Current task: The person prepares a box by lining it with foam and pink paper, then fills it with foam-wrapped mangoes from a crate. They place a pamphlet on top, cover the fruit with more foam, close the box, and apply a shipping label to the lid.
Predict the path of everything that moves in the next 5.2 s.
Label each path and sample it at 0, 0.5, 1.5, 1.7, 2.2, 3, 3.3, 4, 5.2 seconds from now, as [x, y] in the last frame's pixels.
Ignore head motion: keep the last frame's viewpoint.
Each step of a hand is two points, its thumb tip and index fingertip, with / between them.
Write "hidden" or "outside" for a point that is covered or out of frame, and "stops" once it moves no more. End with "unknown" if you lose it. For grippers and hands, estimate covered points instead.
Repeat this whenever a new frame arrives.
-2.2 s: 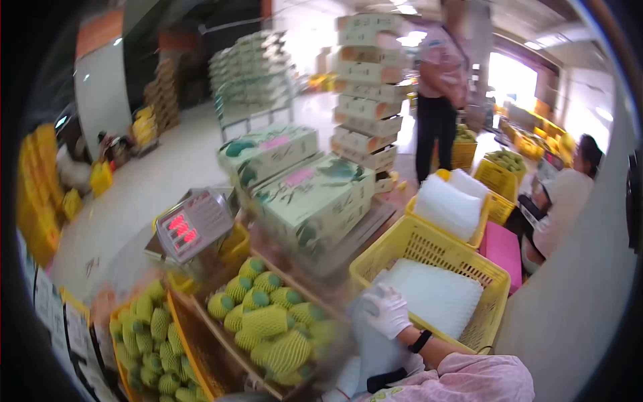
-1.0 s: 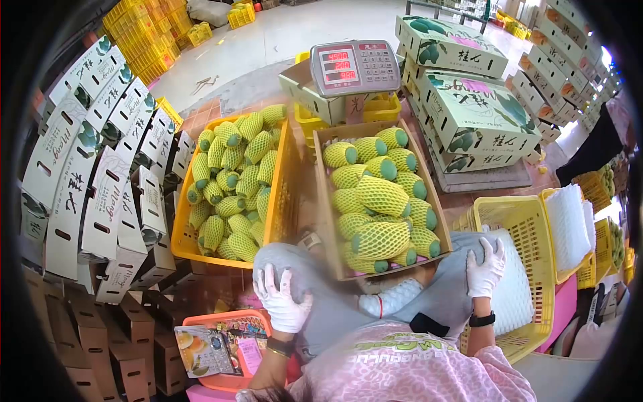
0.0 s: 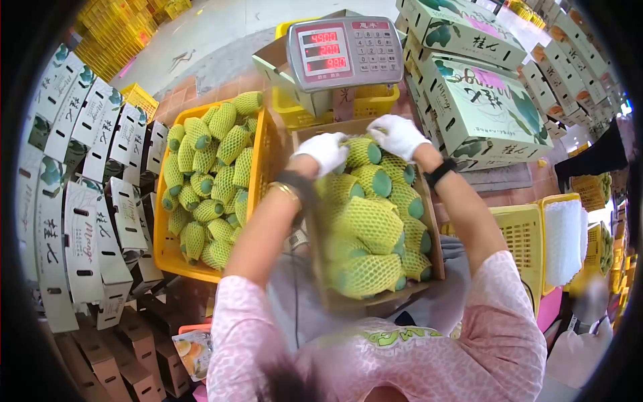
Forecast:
mango in yellow foam net: [374, 225] [374, 225] [374, 225] [374, 225] [391, 238] [375, 119] [358, 134] [359, 139] [355, 140]
left hand: [345, 150]/[341, 140] [364, 148]/[357, 143] [365, 154]/[355, 144] [347, 137]/[334, 122] [381, 217]/[372, 198] [405, 169]/[391, 143] [407, 175]/[387, 149] [407, 178]/[387, 152] [374, 178]/[365, 152]
right hand: [375, 133]/[375, 131] [368, 144]/[370, 141] [374, 149]/[375, 139] [369, 233]/[376, 191] [388, 269]/[395, 200] [385, 132]/[372, 108] [369, 145]/[351, 129] [370, 145]/[352, 131] [360, 139]/[355, 127]

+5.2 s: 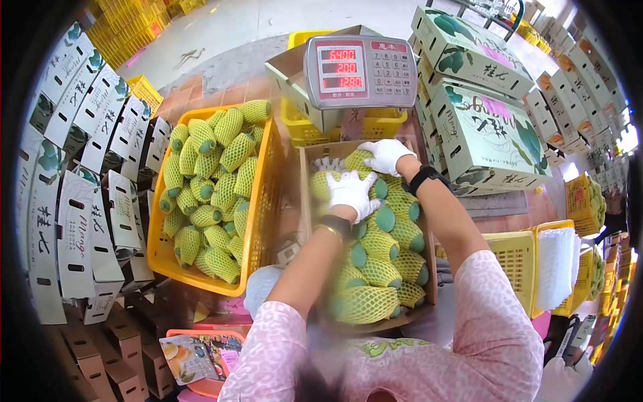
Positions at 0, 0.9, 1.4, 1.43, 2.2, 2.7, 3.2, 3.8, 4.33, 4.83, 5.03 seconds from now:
mango in yellow foam net: [365, 305] [365, 305] [379, 282] [381, 279] [378, 163] [330, 163] [329, 165] [345, 163] [338, 160] stops
left hand: [378, 201]/[371, 174] [336, 195]/[329, 173] [375, 290]/[365, 245] [376, 282]/[365, 242] [332, 184]/[330, 170] [339, 194]/[329, 180] [343, 192]/[321, 179] [338, 175]/[348, 151] [245, 216]/[233, 191] [216, 401]/outside [219, 400]/outside
right hand: [367, 160]/[362, 148] [363, 254]/[359, 215] [394, 279]/[360, 276] [394, 275]/[362, 272] [384, 188]/[380, 148] [338, 177]/[328, 147] [332, 178]/[325, 156] [373, 165]/[368, 149] [444, 167]/[439, 150] [575, 263]/[573, 245] [555, 295]/[561, 269]

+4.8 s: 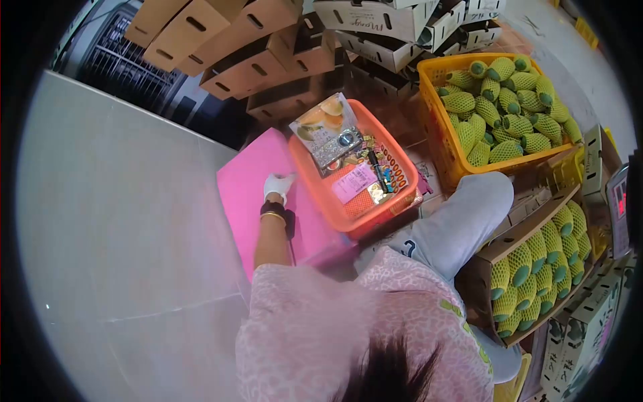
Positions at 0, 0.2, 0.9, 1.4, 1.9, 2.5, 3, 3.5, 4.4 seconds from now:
pink paper sheet: [263, 206] [262, 207] hidden [569, 272] [559, 284] outside outside outside outside
left hand: [297, 173]/[283, 177] [297, 175]/[285, 177] [488, 102]/[492, 77] [556, 212]/[563, 205] [557, 235]/[571, 220] [557, 226]/[572, 230] [557, 231]/[566, 237] [561, 237]/[571, 235] [563, 234]/[572, 235]

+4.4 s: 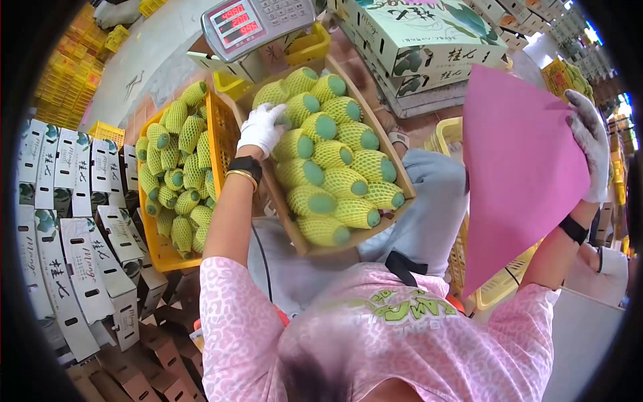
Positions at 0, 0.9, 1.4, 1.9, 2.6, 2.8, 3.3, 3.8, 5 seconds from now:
mango in yellow foam net: [277, 122] [268, 123] [265, 127] [265, 127] hidden hidden hidden hidden hidden
pink paper sheet: [517, 166] [411, 228] [524, 90] [472, 144] [303, 92] [318, 138] [337, 155] [327, 153] [316, 146]
white foam net sheet: [488, 200] [488, 200] [488, 200] [488, 200] [488, 200] [488, 200] [488, 200] [477, 201] [388, 103]
left hand: [281, 128]/[283, 110] [275, 147]/[279, 129] [289, 152]/[292, 138] [370, 215]/[396, 199] [207, 117]/[195, 83] [270, 169]/[246, 146] [295, 183]/[279, 149] [308, 194]/[304, 156] [312, 106]/[283, 70]
right hand: [570, 116]/[566, 91] [493, 281]/[490, 276] unknown

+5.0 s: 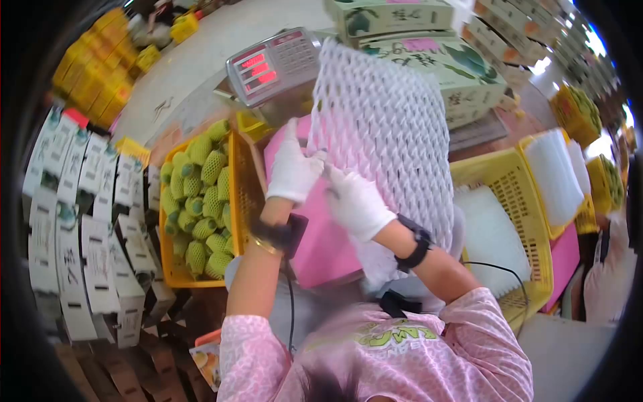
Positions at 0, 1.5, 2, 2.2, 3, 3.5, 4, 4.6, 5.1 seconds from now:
white foam net sheet: [387, 151] [328, 190] [336, 184] [332, 189] [331, 192] [327, 184] [333, 177] [340, 174] [342, 167]
left hand: [316, 154]/[292, 122] [274, 193]/[252, 179] [289, 156]/[271, 156] [287, 155]/[270, 156] [284, 146]/[260, 141] [304, 198]/[286, 189] [326, 213]/[295, 212] [202, 367]/[191, 363] [198, 356]/[189, 351]
right hand: [329, 192]/[327, 168] [369, 178]/[372, 145] [307, 253]/[301, 231] [305, 254]/[298, 228] [366, 247]/[369, 210] [360, 238]/[363, 207] [365, 232]/[370, 200] [368, 225]/[374, 195] [376, 219]/[377, 192]

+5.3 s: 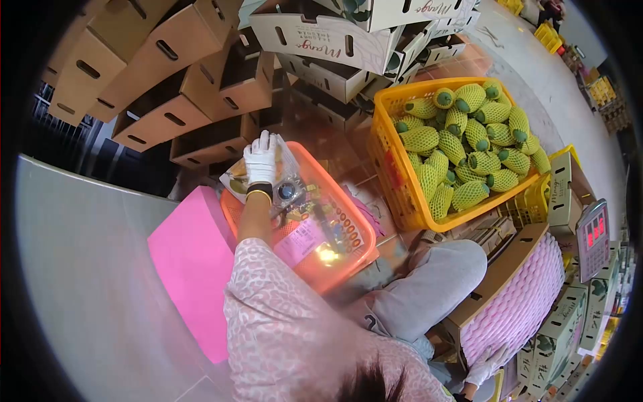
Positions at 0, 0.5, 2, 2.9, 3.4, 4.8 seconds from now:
white foam net sheet: [516, 301] [516, 299] [514, 300] [514, 300] [514, 301] [522, 323]
mango pamphlet: [264, 176] [263, 173] [275, 189] [278, 181] [276, 181] [445, 282]
left hand: [272, 154]/[275, 138] [268, 158]/[267, 150] [277, 173]/[279, 150] [275, 161]/[272, 158] [274, 166]/[272, 165] [450, 282]/[465, 255]
right hand: [489, 348]/[507, 345] [490, 349]/[508, 345] [490, 347]/[508, 343] [490, 347]/[508, 343] [490, 346]/[509, 343] [467, 309]/[478, 291]

